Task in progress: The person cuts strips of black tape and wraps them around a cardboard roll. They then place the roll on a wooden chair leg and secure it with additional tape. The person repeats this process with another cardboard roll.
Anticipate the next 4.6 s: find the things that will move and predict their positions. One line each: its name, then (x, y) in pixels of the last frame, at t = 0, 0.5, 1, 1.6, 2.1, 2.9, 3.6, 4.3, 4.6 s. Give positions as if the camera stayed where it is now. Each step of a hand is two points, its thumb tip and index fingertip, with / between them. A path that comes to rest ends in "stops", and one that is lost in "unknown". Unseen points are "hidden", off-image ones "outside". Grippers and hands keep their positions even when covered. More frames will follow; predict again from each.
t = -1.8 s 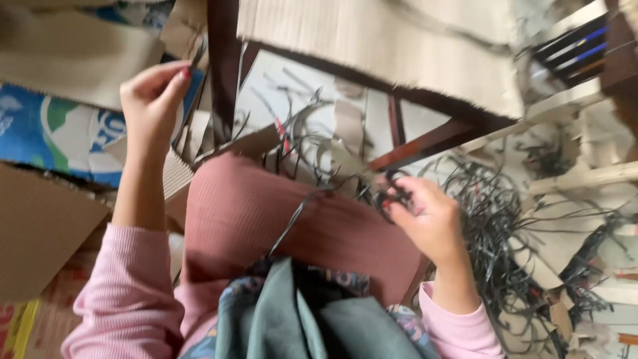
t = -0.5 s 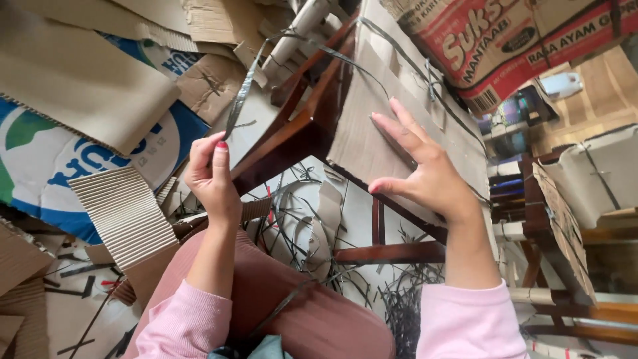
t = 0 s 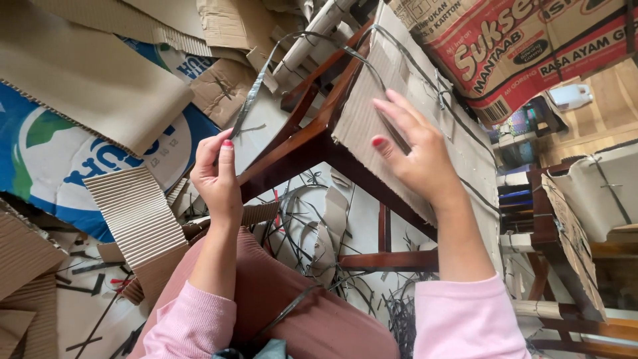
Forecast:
long black plastic tape strip: (299, 34) (297, 94) (284, 78) (285, 120) (289, 102) (310, 85) (274, 94) (286, 101) (280, 94)
left hand: (226, 141)/(230, 129) (228, 155)/(230, 149) (233, 167)/(229, 161) (229, 157)/(225, 152) (224, 124)/(225, 123) (186, 102)/(162, 61) (209, 90)/(175, 73) (233, 120)/(184, 88) (225, 129)/(187, 90)
right hand: (370, 141)/(374, 102) (292, 243)/(285, 237) (227, 199)/(246, 167) (238, 234)/(237, 235) (249, 235)/(247, 241) (260, 238)/(260, 231) (258, 242)/(251, 236) stops

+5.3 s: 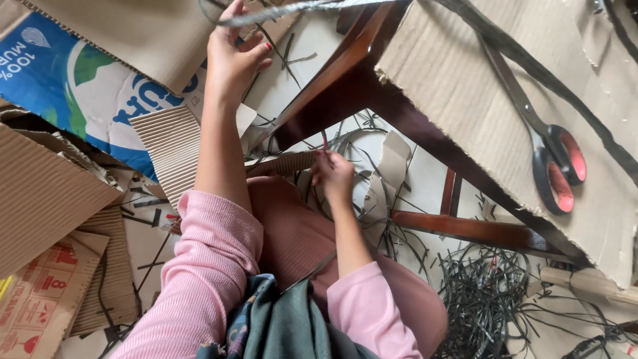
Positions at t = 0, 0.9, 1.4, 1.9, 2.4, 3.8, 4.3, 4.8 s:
long black plastic tape strip: (299, 8) outside outside outside (498, 68) (476, 2) outside outside
left hand: (266, 44)/outside outside outside outside (551, 278)/outside (398, 157)/(391, 155) (409, 122)/(413, 123) (416, 158)/(421, 155)
right hand: (320, 153)/(313, 163) (380, 212)/(372, 213) (385, 216)/(381, 231) (382, 216)/(379, 230) (384, 226)/(378, 234) (422, 245)/(419, 233) (374, 240)/(367, 230) (363, 241)/(359, 231)

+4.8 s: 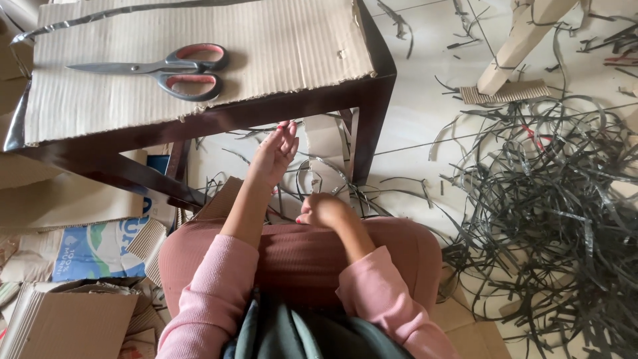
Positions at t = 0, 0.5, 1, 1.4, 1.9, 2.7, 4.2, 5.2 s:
long black plastic tape strip: (130, 10) (182, 6) (194, 15) (176, 18) (190, 17) (190, 28) (177, 55) (176, 63)
left hand: (280, 130)/(286, 124) (280, 129)/(285, 127) (289, 210)/(321, 185) (276, 18)/outside (294, 15)/(295, 13) (324, 3)/outside (65, 95)/(56, 85) (133, 85)/(138, 63)
right hand: (298, 221)/(302, 214) (380, 121)/(379, 121) (373, 126)/(375, 123) (397, 122)/(387, 120) (413, 118)/(403, 116) outside/(347, 2) (341, 8)/(347, 23) (331, 16)/(336, 24)

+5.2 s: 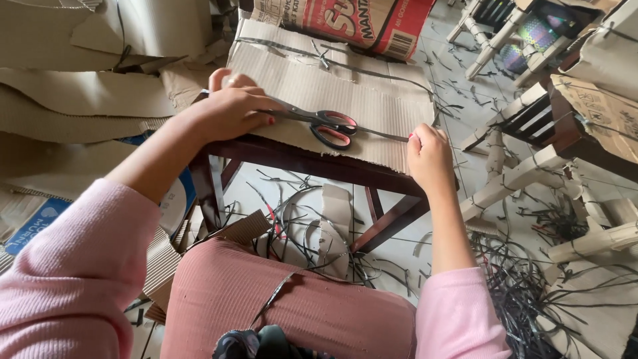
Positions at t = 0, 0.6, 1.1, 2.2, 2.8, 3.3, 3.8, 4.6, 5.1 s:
scissors with black and red handles: (313, 121) (369, 115) (360, 99) stops
long black plastic tape strip: (304, 120) (300, 117) (307, 114) (310, 119) (313, 111) (316, 112) (312, 112) stops
left hand: (276, 122)/(282, 109) (376, 139)/(377, 136) (404, 138)/(397, 142) (432, 127)/(433, 134) (429, 121)/(436, 118) (438, 124)/(445, 123) (427, 119)/(418, 122) (411, 127)/(406, 126) (429, 130)/(425, 129)
right hand: (415, 137)/(416, 143) (414, 138)/(415, 146) (420, 135)/(419, 140) (441, 142)/(443, 138) (429, 139)/(429, 134) (445, 135)/(435, 118) (451, 144)/(445, 122) (455, 139)/(463, 128) (468, 128)/(467, 116)

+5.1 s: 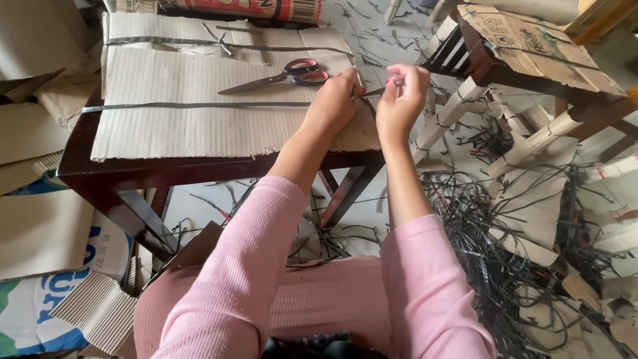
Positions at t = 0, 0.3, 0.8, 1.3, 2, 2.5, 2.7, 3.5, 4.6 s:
left hand: (359, 92)/(355, 91) (363, 90)/(357, 88) (348, 95)/(346, 91) (350, 83)/(352, 85) (378, 81)/(379, 82) (362, 92)/(372, 90) (362, 101)/(370, 90) (359, 98)/(366, 95) (351, 93)/(359, 92)
right hand: (394, 83)/(389, 71) (397, 77)/(395, 66) (372, 80)/(373, 76) (369, 97)/(361, 89) (378, 104)/(376, 85) (371, 103)/(368, 100) (374, 98)/(372, 94) (383, 105)/(430, 52) (366, 91)/(368, 94)

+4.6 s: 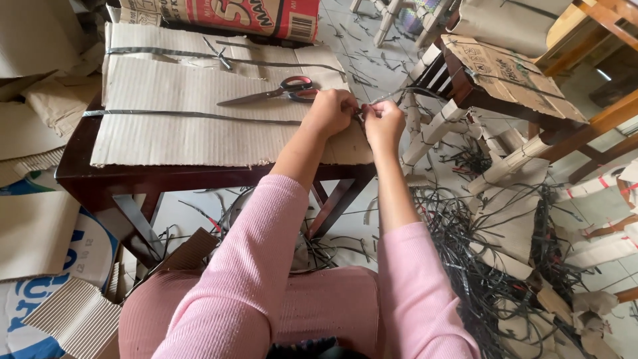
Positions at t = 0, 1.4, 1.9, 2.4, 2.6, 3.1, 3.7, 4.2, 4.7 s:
scissors with black and red handles: (276, 93) (276, 93) (276, 93) (276, 93) (280, 92) (381, 70) (430, 154) (402, 125) (404, 124)
left hand: (351, 108)/(359, 108) (349, 109)/(346, 110) (352, 132)/(350, 126) (355, 131)/(348, 124) (351, 132)/(345, 129) (349, 116)/(349, 111) (365, 102)/(365, 101) (366, 97)/(364, 95) (370, 95)/(368, 94)
right hand: (366, 107)/(368, 110) (362, 112)/(360, 111) (370, 109)/(368, 108) (326, 85)/(319, 81) (308, 93)/(293, 85) (371, 72)/(381, 80) (432, 176)/(454, 180) (416, 140)/(428, 136) (390, 137)/(437, 139)

